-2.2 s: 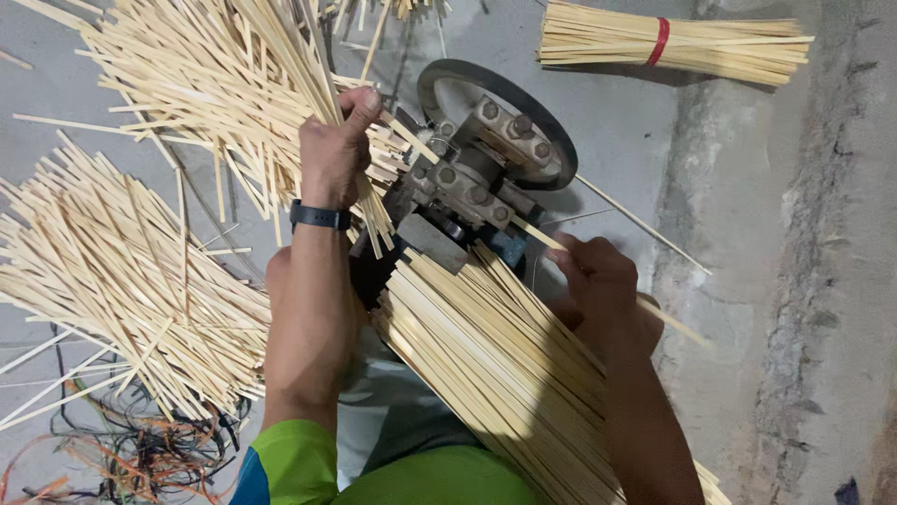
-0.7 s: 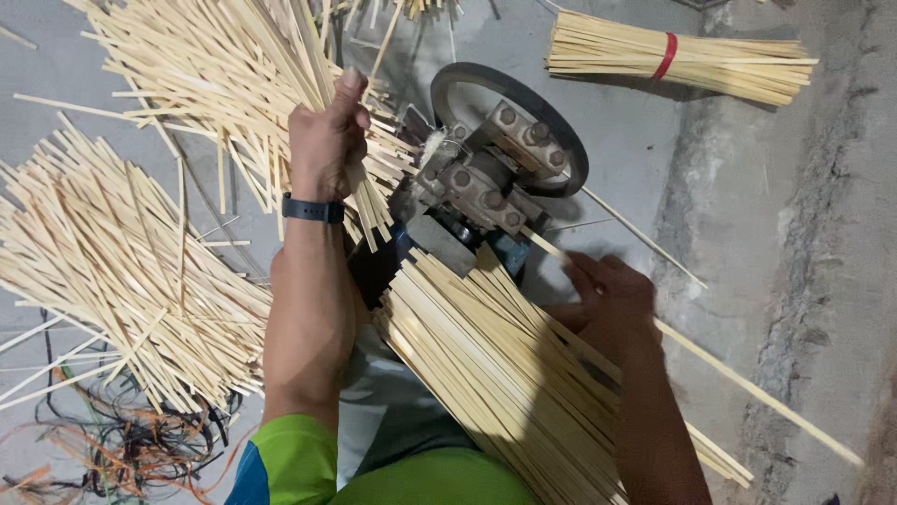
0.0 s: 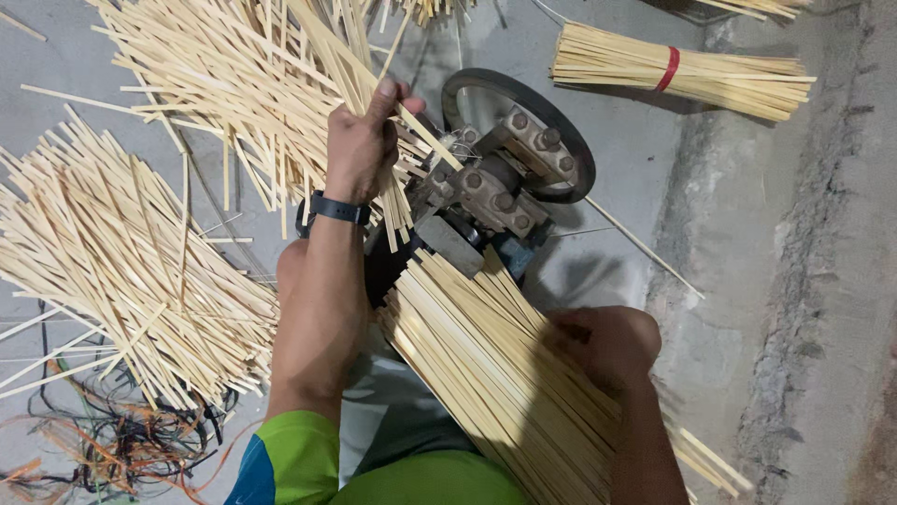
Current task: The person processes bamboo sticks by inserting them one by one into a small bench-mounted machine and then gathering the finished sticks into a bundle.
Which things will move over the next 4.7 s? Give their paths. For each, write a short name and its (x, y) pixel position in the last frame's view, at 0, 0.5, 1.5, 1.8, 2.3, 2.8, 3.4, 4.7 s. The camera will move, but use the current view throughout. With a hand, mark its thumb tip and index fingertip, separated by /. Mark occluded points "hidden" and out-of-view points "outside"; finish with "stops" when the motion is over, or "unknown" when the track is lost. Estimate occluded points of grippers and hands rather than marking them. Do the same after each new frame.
loose bunch of bamboo sticks: (339, 84) (298, 74) (336, 85) (340, 83) (347, 85) (332, 92) (321, 86) (362, 180)
flat bamboo stick: hidden hidden (692, 334) (687, 335) (429, 135) (331, 64) hidden hidden
flat bamboo stick: hidden hidden hidden hidden hidden hidden (662, 345) (442, 218)
left hand: (388, 80)/(407, 95) (321, 64)/(347, 57) (390, 88)/(370, 108) (394, 90)/(384, 109) (402, 87)/(413, 105) (373, 81)/(391, 89) (346, 63)/(372, 68) (433, 215)/(438, 225)
right hand: (566, 321)/(566, 313) (585, 347)/(576, 333) (599, 285)/(607, 276) (588, 283)/(599, 275) (573, 284)/(579, 274) (562, 353)/(556, 337) (638, 327)/(638, 319) (609, 309)/(629, 250)

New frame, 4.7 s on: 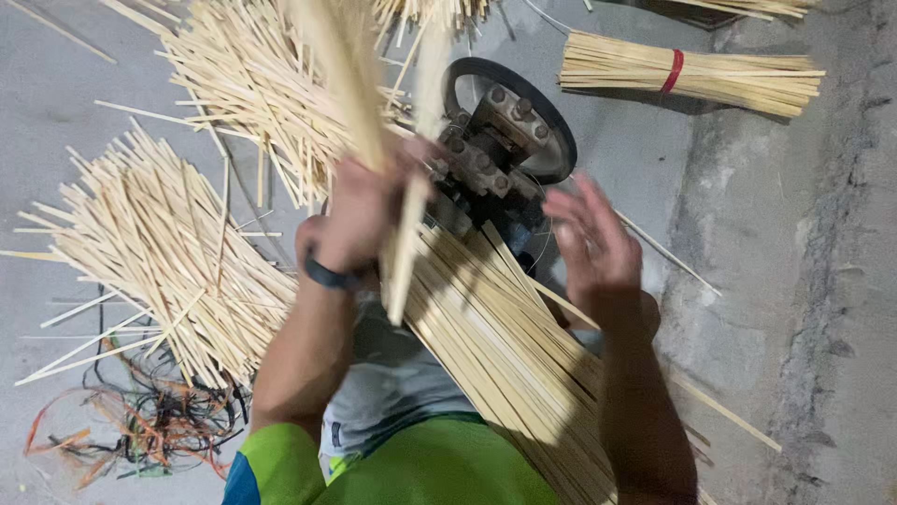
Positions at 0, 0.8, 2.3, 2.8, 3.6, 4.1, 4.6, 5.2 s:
loose bunch of bamboo sticks: (357, 119) (310, 106) (360, 81) (360, 68) (284, 44) (346, 61) (339, 81) (343, 89)
flat bamboo stick: hidden hidden (636, 275) (412, 92) hidden hidden hidden hidden
flat bamboo stick: hidden hidden hidden hidden (660, 316) (559, 220) hidden hidden
left hand: (415, 150)/(421, 162) (362, 116)/(370, 128) (413, 103)/(410, 113) (413, 77)/(414, 96) (311, 44)/(328, 53) (399, 94)/(395, 102) (380, 90)/(391, 104) (393, 110)/(392, 118)
right hand: (566, 228)/(583, 179) (652, 300)/(651, 298) (565, 231)/(570, 216) (566, 283)/(568, 274) (612, 272)/(615, 270) (573, 235)/(575, 234) (564, 316)/(568, 311) (592, 260)/(591, 246)

